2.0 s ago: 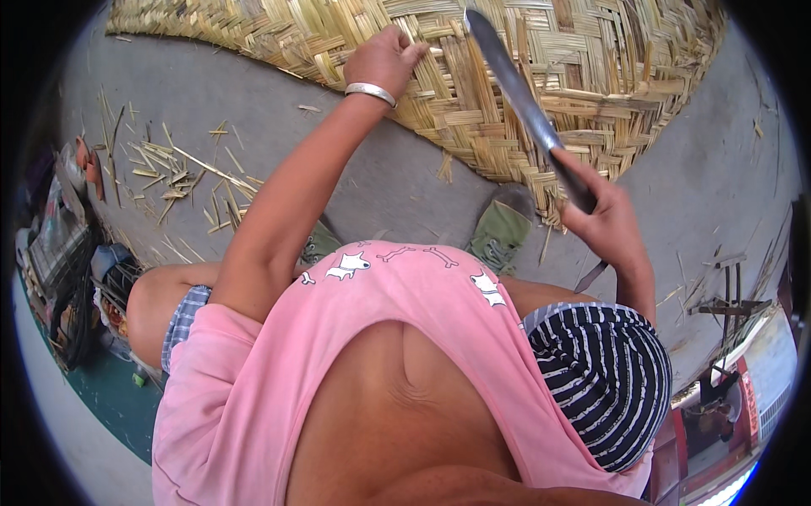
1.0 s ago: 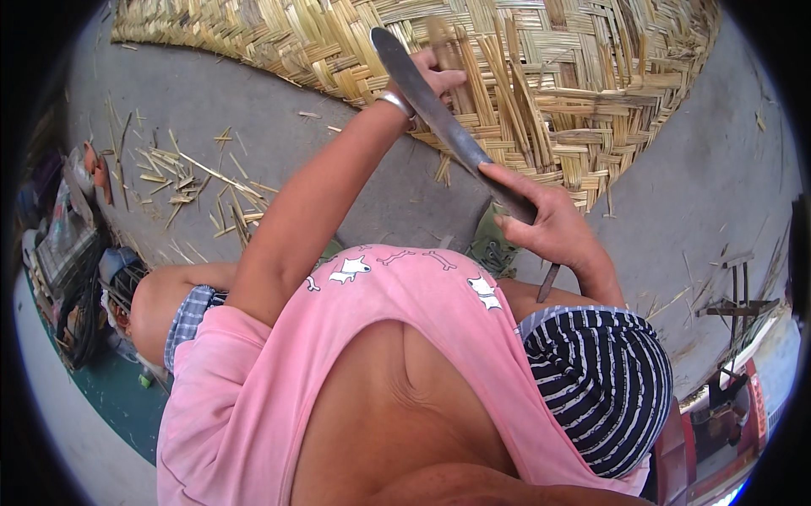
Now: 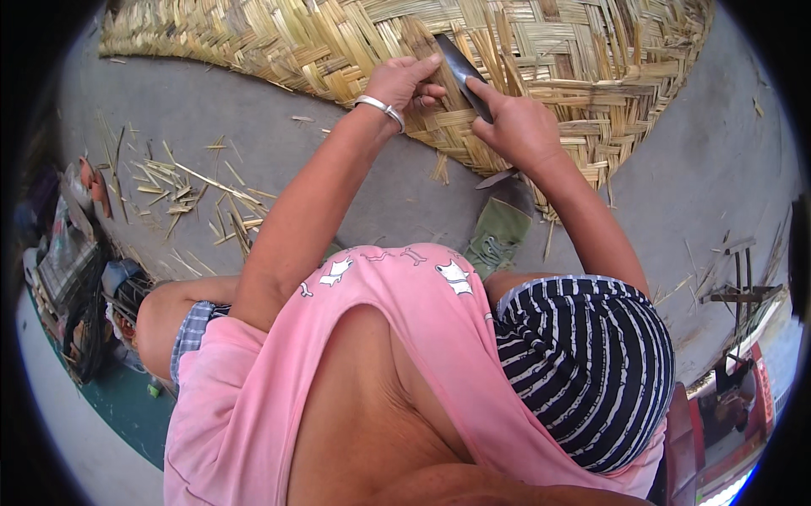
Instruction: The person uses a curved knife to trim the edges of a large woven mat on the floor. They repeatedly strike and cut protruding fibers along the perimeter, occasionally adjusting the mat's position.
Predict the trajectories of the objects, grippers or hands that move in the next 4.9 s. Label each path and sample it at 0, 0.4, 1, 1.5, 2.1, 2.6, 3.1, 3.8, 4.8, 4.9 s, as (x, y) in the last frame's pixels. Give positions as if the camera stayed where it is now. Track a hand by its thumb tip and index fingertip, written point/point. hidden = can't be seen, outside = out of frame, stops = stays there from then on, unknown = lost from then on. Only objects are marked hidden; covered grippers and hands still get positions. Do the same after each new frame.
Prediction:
long curved metal knife: (473, 91) (471, 90) (519, 132) (581, 152) (576, 167) (563, 170) (536, 138) (507, 110) (578, 170) (589, 169)
left hand: (439, 60)/(434, 71) (443, 68)/(442, 75) (446, 76)/(405, 76) (470, 62)/(469, 51) (490, 73)/(498, 67) (479, 78)/(478, 77) (468, 72)/(453, 83) (451, 65)/(451, 76) (462, 80)/(438, 78) (464, 75)/(451, 67)
right hand: (484, 124)/(474, 82) (480, 127)/(469, 83) (552, 194)/(538, 148) (598, 208)/(580, 151) (584, 223)/(572, 165) (578, 230)/(563, 169) (574, 198)/(554, 156) (530, 157)/(517, 113) (616, 234)/(600, 183) (620, 243)/(605, 186)

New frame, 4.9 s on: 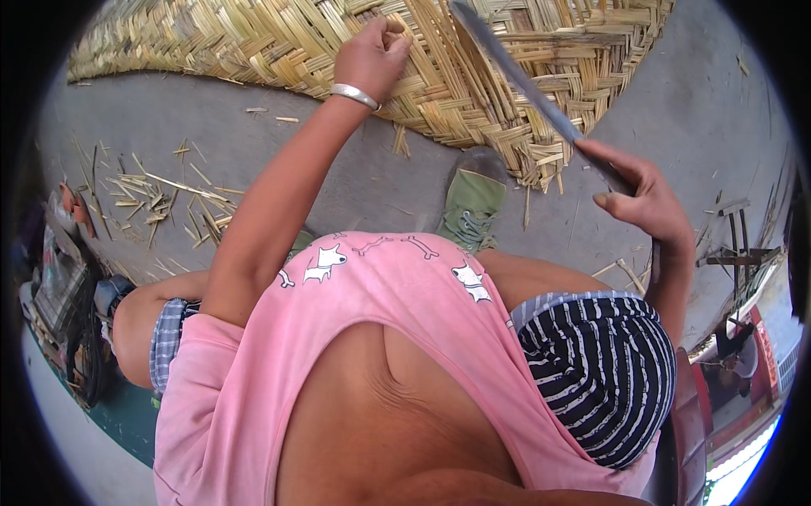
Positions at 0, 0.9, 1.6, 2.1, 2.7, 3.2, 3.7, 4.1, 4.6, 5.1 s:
long curved metal knife: (558, 121) (467, 162) (478, 147) (504, 104) (495, 92) (479, 67) stops
left hand: (414, 41)/(400, 35) (469, 80)/(471, 78) (453, 60)/(447, 75) (442, 65)/(443, 78) (440, 53)/(436, 63) (442, 25)/(438, 39) (455, 60)/(450, 70) (438, 31)/(433, 47) (433, 44)/(412, 59) (456, 39)/(451, 57)
right hand: (602, 201)/(578, 140) (540, 233)/(494, 178) (536, 213)/(495, 160) (550, 163)/(522, 123) (532, 145)/(514, 98) (505, 116)/(490, 72) (501, 120)/(486, 73) (500, 119)/(486, 76) (509, 115)/(492, 70) (508, 115)/(487, 68)

